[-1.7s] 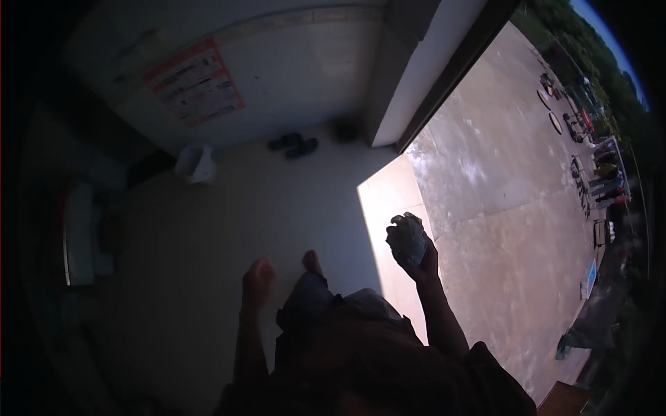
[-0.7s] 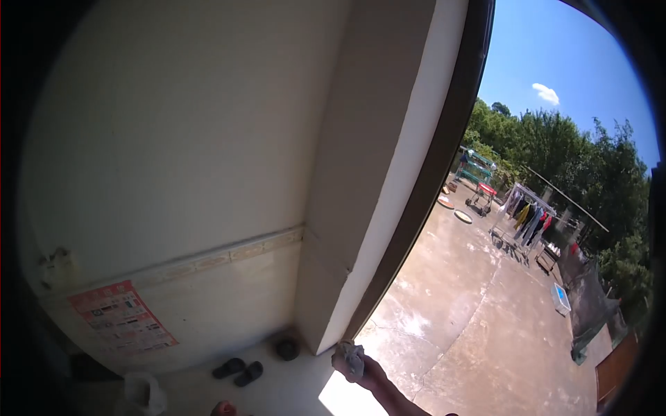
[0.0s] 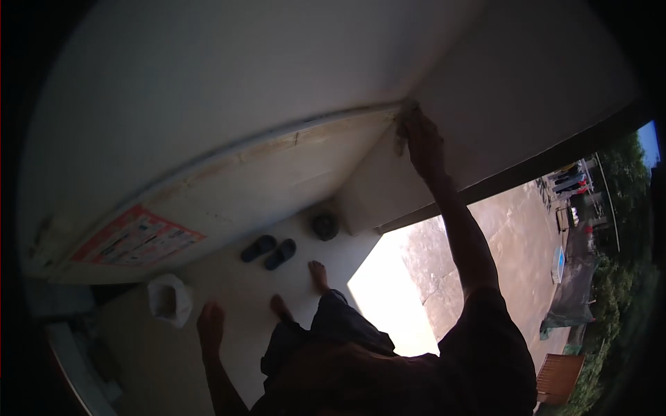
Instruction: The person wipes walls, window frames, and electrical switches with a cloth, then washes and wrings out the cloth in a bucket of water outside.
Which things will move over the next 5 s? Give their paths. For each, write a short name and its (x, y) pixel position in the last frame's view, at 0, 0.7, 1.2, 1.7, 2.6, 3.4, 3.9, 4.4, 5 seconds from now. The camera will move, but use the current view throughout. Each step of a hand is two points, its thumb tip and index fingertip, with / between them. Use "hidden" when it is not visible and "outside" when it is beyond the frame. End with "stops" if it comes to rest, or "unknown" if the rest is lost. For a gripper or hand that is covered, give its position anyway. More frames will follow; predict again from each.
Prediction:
gray-beige cleaning cloth: (406, 121) (452, 190) (415, 97) (308, 112) (259, 131) (157, 180) (115, 203) (57, 261) (67, 256)
left hand: (221, 311)/(217, 303) (249, 271)/(245, 270) (240, 277)/(236, 278) (221, 306)/(215, 299) (207, 302)/(202, 292) (160, 194)/(140, 172) (122, 211)/(113, 201) (60, 269)/(53, 259) (72, 263)/(65, 255)
right hand: (408, 133)/(408, 122) (459, 204)/(457, 194) (420, 104)/(428, 94) (296, 130)/(296, 121) (255, 134)/(267, 138) (164, 199)/(165, 186) (210, 207)/(203, 199) (199, 236)/(192, 228) (126, 236)/(119, 234)

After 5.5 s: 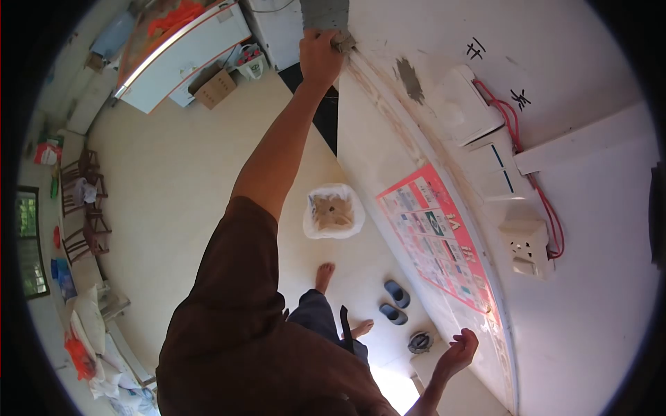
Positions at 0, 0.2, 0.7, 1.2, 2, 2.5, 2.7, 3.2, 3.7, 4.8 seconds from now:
gray-beige cleaning cloth: (342, 44) (365, 69) (390, 78) (417, 93) (506, 159) (513, 203) (529, 219) (509, 245) (531, 270) (497, 252)
left hand: (333, 48)/(343, 37) (368, 78)/(372, 66) (380, 73)/(378, 60) (422, 83)/(419, 70) (506, 146)/(510, 126) (513, 201)/(522, 187) (524, 217)/(537, 210) (543, 270)/(554, 270) (534, 265)/(541, 258) (495, 241)/(504, 232)
right hand: (463, 341)/(462, 331) (457, 341)/(457, 330) (453, 330)/(450, 320) (452, 343)/(450, 334) (453, 357)/(454, 348) (455, 360)/(454, 352) (451, 367)/(452, 359) (453, 367)/(453, 359) (460, 362)/(460, 353) (444, 360)/(442, 352)

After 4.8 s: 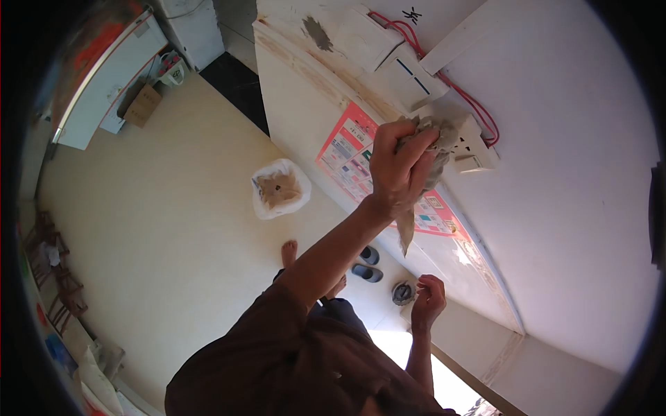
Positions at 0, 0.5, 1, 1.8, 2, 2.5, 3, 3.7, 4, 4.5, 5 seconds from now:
gray-beige cleaning cloth: (432, 151) (401, 133) (413, 131) (409, 214) (357, 205) (279, 31) (271, 28) (246, 42) (270, 49) (373, 179) (312, 240)
left hand: (427, 143)/(431, 130) (398, 132)/(397, 123) (422, 136)/(428, 126) (413, 196)/(406, 188) (358, 181)/(351, 174) (276, 27)/(274, 20) (268, 21)/(265, 15) (231, 34)/(236, 36) (249, 41)/(254, 42) (369, 168)/(368, 163) (295, 217)/(317, 212)
right hand: (427, 288)/(421, 280) (435, 311)/(430, 303) (437, 320)/(433, 313) (449, 323)/(448, 317) (444, 317)/(443, 310) (389, 291)/(383, 279) (362, 284)/(354, 271) (362, 288)/(354, 274) (358, 310)/(353, 302) (370, 317)/(366, 312) (384, 300)/(378, 291)

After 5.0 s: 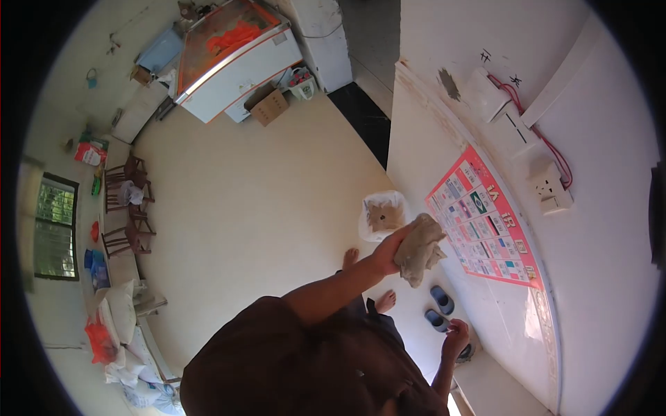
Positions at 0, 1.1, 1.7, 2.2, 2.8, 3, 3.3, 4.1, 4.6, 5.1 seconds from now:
gray-beige cleaning cloth: (419, 248) (273, 124) (258, 26) outside outside outside outside outside outside (285, 3)
left hand: (412, 224)/(429, 226) (270, 120)/(269, 108) (253, 22)/(258, 24) outside outside outside outside outside outside (282, 3)/(282, 4)
right hand: (453, 333)/(451, 323) (280, 119)/(281, 116) (309, 43)/(309, 42) (309, 33)/(311, 31) outside outside outside outside outside outside

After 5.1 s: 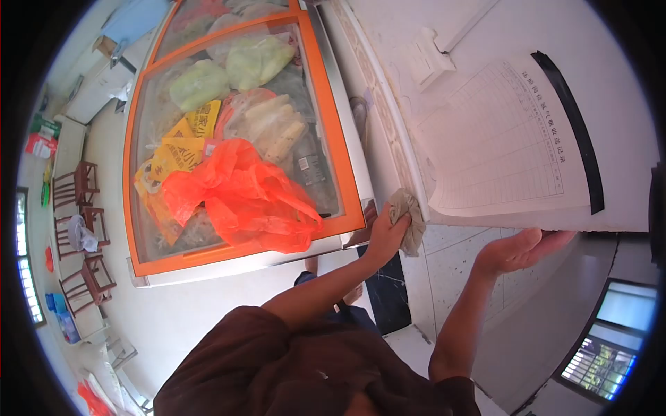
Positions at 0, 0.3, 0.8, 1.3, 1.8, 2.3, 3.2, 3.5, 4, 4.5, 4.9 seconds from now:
gray-beige cleaning cloth: (408, 218) (357, 86) (399, 214) (438, 288) (467, 312) (515, 303) (567, 273) (576, 258) (591, 243) (597, 237) (602, 227)
left hand: (402, 209)/(397, 197) (365, 86)/(361, 81) (401, 214)/(400, 203) (438, 274)/(450, 274) (477, 297)/(485, 301) (524, 290)/(527, 294) (571, 268)/(570, 269) (578, 256)/(579, 252) (593, 238)/(593, 240) (600, 230)/(600, 231) (603, 223)/(603, 224)
right hand: (540, 237)/(563, 213) (488, 309)/(496, 299) (455, 336)/(458, 329) (452, 350)/(455, 346) (457, 383)/(462, 381) (474, 382)/(479, 380) (530, 346)/(532, 344) (539, 332)/(541, 330) (522, 315)/(520, 317) (553, 300)/(553, 300) (568, 288)/(567, 288)

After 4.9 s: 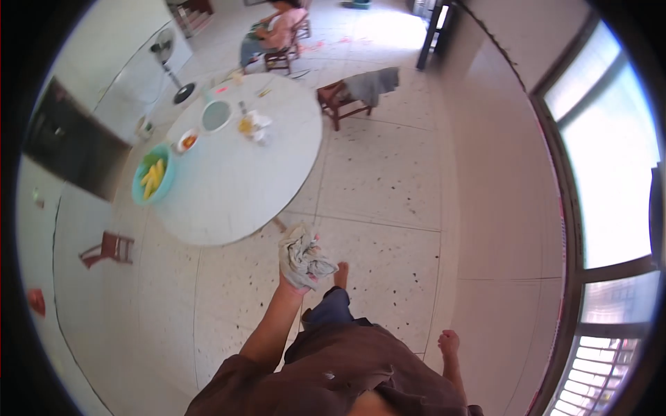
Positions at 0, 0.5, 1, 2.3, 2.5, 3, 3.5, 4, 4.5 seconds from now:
gray-beige cleaning cloth: (305, 257) (378, 119) (386, 73) (399, 11) (390, 10) outside outside outside hidden
left hand: (296, 244)/(306, 233) (379, 108)/(383, 105) (376, 65)/(388, 63) (394, 8)/(394, 9) (385, 6)/(385, 7) outside outside outside outside
right hand: (441, 337)/(441, 333) (422, 304)/(423, 309) (480, 175)/(480, 174) (461, 63)/(460, 65) (453, 53)/(452, 54) (442, 32)/(441, 36) (421, 5)/(422, 7) outside outside

